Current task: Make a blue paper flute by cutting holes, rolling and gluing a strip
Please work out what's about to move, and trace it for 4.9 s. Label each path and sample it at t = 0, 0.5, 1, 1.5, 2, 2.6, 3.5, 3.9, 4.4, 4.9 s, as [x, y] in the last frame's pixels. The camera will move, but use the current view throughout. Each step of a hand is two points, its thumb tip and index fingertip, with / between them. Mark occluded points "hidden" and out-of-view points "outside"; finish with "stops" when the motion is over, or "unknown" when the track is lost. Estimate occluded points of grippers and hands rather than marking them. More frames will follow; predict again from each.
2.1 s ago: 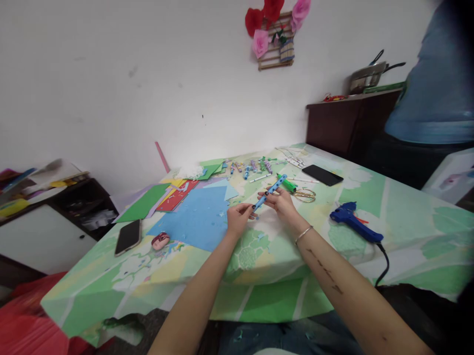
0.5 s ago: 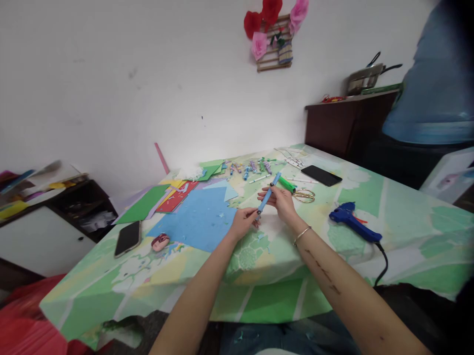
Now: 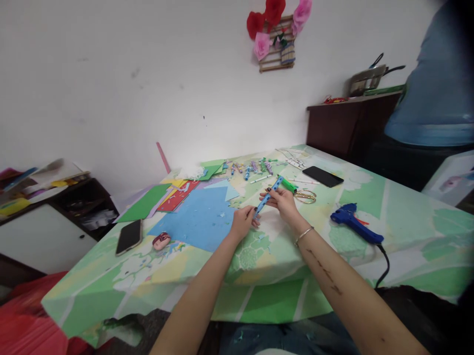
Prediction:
blue paper flute strip with holes: [268, 195] [258, 199] [242, 205] [251, 210] [251, 205] [241, 199] [242, 199] [244, 200] stops
gold-handled scissors: [301, 195] [301, 195] [301, 195] [301, 195] [296, 195] [291, 206] [276, 225] [275, 225] [273, 224] [270, 223]
blue hot glue gun: [353, 220] [353, 220] [353, 220] [375, 207] [370, 209] stops
left hand: [258, 209]/[260, 214] [253, 205]/[251, 202] [230, 196]/[233, 201] [252, 203]/[246, 204] [261, 212]/[257, 209] [249, 203]/[246, 200] [251, 205]/[248, 202] [253, 207]/[250, 203] stops
right hand: [267, 189]/[268, 191] [261, 194]/[261, 199] [349, 223]/[355, 219] [359, 205]/[371, 202] [300, 197]/[304, 197] [289, 215]/[293, 210] [271, 234]/[282, 233] [269, 233]/[281, 233] [268, 231]/[277, 230] [266, 231]/[274, 229]

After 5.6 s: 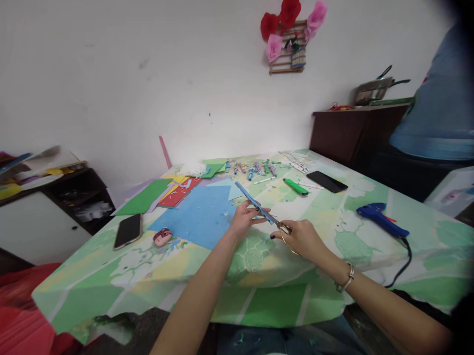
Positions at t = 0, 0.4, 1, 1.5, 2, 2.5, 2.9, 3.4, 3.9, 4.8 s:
blue paper flute strip with holes: [253, 202] [254, 203] [256, 204] [257, 204] [260, 204] [260, 205] [262, 208] [263, 212] [266, 213] [269, 224]
gold-handled scissors: [279, 226] [278, 226] [276, 225] [273, 222] [272, 222] [272, 220] [270, 218] [270, 218] [271, 217] [276, 226]
left hand: [262, 208]/[258, 206] [262, 209]/[259, 206] [266, 211]/[263, 208] [268, 214]/[268, 212] [269, 216]/[269, 216] [270, 217]/[270, 217] [272, 221]/[273, 218] [274, 225]/[276, 222] [271, 225]/[272, 220] [262, 208]/[256, 198]
right hand: [273, 232]/[280, 232] [272, 233]/[279, 237] [270, 230]/[277, 234] [266, 225]/[275, 229] [265, 222]/[277, 226] [263, 221]/[275, 226] [263, 219]/[274, 227] [263, 219]/[273, 226] [264, 218]/[273, 227] [268, 229]/[279, 237]

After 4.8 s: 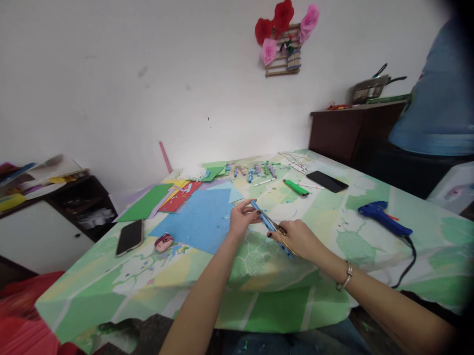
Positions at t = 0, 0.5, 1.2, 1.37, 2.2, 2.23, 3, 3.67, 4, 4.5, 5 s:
blue paper flute strip with holes: [270, 227] [274, 230] [274, 231] [274, 231] [275, 231] [275, 231] [275, 232] [274, 226] [274, 214] [277, 209] [281, 213]
gold-handled scissors: [277, 229] [276, 229] [275, 227] [275, 227] [273, 225] [273, 225] [271, 224] [287, 204] [289, 207] [294, 208] [294, 208]
left hand: [262, 211]/[256, 201] [265, 215]/[259, 204] [265, 215]/[259, 205] [266, 215]/[259, 205] [266, 215]/[259, 209] [266, 215]/[259, 209] [265, 217]/[259, 208] [262, 212]/[256, 206] [258, 209]/[252, 207] [261, 210]/[256, 206] [274, 221]/[276, 219]
right hand: [269, 232]/[281, 239] [264, 230]/[275, 235] [262, 228]/[275, 232] [262, 228]/[274, 233] [263, 227]/[274, 230] [263, 226]/[274, 230] [260, 227]/[274, 226] [278, 205]/[291, 206] [292, 209]/[293, 199] [284, 219]/[281, 208] [287, 208]/[282, 206]

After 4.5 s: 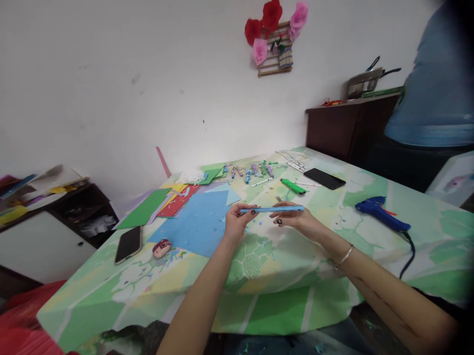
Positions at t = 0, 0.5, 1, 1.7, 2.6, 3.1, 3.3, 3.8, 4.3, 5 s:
blue hot glue gun: [379, 211] [379, 211] [379, 211] [380, 210] [298, 230] [292, 230] [291, 229] [290, 229] [293, 229] [294, 229]
left hand: [255, 211]/[251, 208] [269, 223]/[271, 220] [269, 223]/[273, 222] [265, 218]/[271, 221] [259, 226]/[270, 218] [263, 227]/[267, 213] [263, 227]/[268, 213] [263, 230]/[268, 213] [264, 230]/[268, 215] [262, 228]/[266, 220]
right hand: [279, 220]/[276, 208] [281, 208]/[277, 207] [334, 177]/[317, 182] [371, 214]/[388, 211] [292, 234]/[291, 244] [287, 233]/[288, 245] [286, 233]/[287, 246] [286, 233]/[293, 251] [288, 233]/[295, 251] [290, 233]/[289, 243]

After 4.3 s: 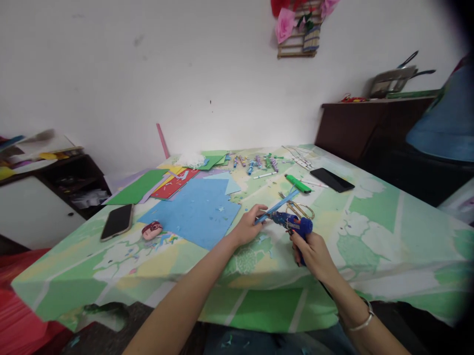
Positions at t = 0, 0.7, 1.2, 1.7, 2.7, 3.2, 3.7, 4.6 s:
blue paper flute strip with holes: [277, 206] [274, 206] [273, 204] [275, 216] [277, 221] stops
blue hot glue gun: [297, 229] [299, 229] [364, 211] [364, 223] stops
left hand: [263, 225]/[270, 210] [262, 222]/[267, 215] [262, 219]/[262, 215] [265, 223]/[266, 221] [268, 226]/[267, 225] [266, 223]/[268, 219] [266, 224]/[269, 221] [267, 226]/[269, 223]
right hand: [291, 232]/[296, 251] [293, 232]/[289, 242] [352, 217]/[365, 218] [280, 218]/[273, 210] [275, 219]/[272, 222] [278, 218]/[274, 219] stops

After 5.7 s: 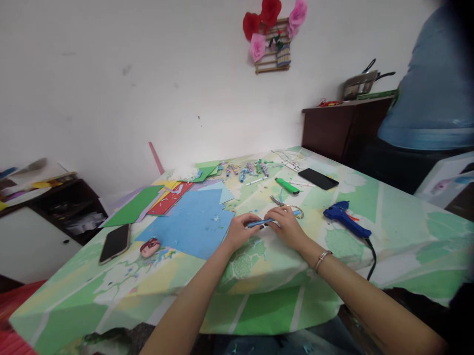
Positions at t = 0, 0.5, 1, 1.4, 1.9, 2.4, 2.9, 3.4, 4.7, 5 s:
blue paper flute strip with holes: [270, 221] [269, 222] [270, 227] [268, 227] [267, 226] [267, 225] [267, 226] [268, 225] [259, 236] [261, 236]
left hand: [262, 227]/[262, 222] [258, 226]/[261, 223] [257, 228]/[260, 226] [257, 227]/[258, 227] [257, 226]/[259, 227] [257, 225]/[258, 227] [260, 227]/[258, 228] [258, 225]/[257, 227] [242, 238]/[243, 240] [259, 233]/[260, 238]
right hand: [268, 219]/[266, 222] [267, 222]/[264, 222] [265, 227]/[265, 227] [265, 226]/[263, 228] [266, 224]/[262, 227] [265, 224]/[262, 227] [272, 224]/[267, 225] [277, 223]/[272, 223] [273, 229]/[264, 233] [274, 231]/[268, 232]

